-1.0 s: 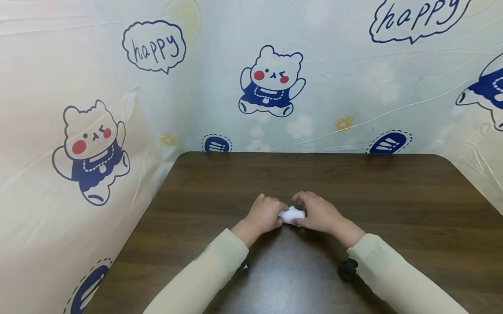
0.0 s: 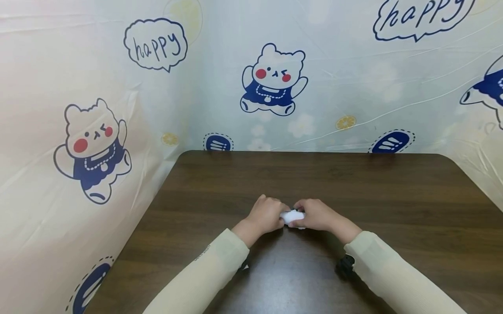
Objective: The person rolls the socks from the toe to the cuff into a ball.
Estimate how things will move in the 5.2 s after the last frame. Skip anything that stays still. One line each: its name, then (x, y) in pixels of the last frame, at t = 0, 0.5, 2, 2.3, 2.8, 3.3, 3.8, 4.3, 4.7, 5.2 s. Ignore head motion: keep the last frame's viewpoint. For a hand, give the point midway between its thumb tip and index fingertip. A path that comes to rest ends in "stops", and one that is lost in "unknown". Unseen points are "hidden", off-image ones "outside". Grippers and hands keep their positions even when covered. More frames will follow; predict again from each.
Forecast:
rolled white socks: (293, 217) (294, 218) (303, 186) (300, 186) (297, 189) (295, 190) (291, 190) (290, 200) (292, 202) (297, 189)
left hand: (278, 216) (278, 217) (279, 195) (281, 192) (282, 186) (281, 185) (280, 185) (282, 195) (283, 199) (279, 183)
right hand: (285, 217) (285, 221) (299, 190) (296, 190) (291, 194) (289, 196) (288, 197) (285, 199) (284, 209) (290, 195)

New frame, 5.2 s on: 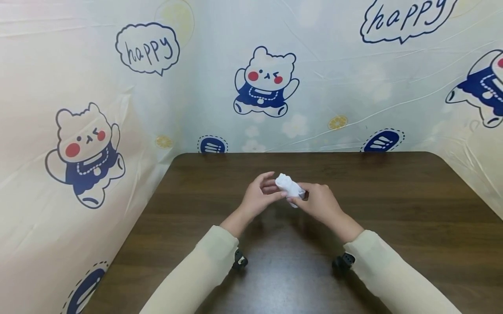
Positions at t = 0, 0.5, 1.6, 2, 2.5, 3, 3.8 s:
rolled white socks: (290, 188) (292, 181) (281, 185) (279, 187) (279, 187) (282, 191) (287, 196)
left hand: (273, 183) (278, 186) (268, 180) (269, 181) (271, 185) (273, 188) (277, 192)
right hand: (284, 195) (288, 186) (277, 195) (276, 198) (275, 199) (280, 193) (285, 195)

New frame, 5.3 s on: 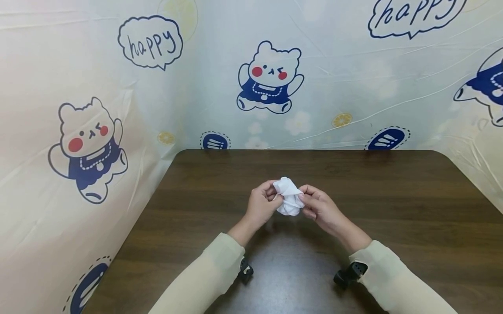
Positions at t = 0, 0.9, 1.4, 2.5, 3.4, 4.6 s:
rolled white socks: (288, 196) (293, 203) (294, 206) (290, 202) (293, 199) (292, 197)
left hand: (276, 190) (280, 199) (282, 204) (276, 193) (277, 194) (279, 190)
right hand: (291, 197) (284, 192) (285, 188) (290, 193) (288, 192) (288, 197)

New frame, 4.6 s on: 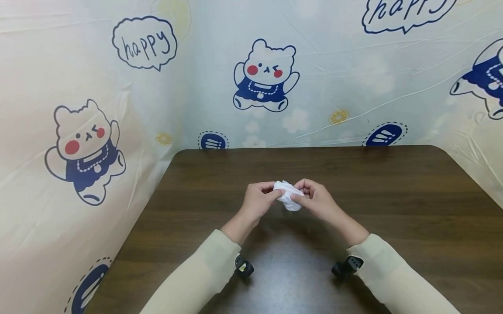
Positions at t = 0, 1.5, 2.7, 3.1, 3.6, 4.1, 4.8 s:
right hand: (285, 195) (299, 194) (293, 204) (293, 201) (293, 200) (293, 201) (290, 197)

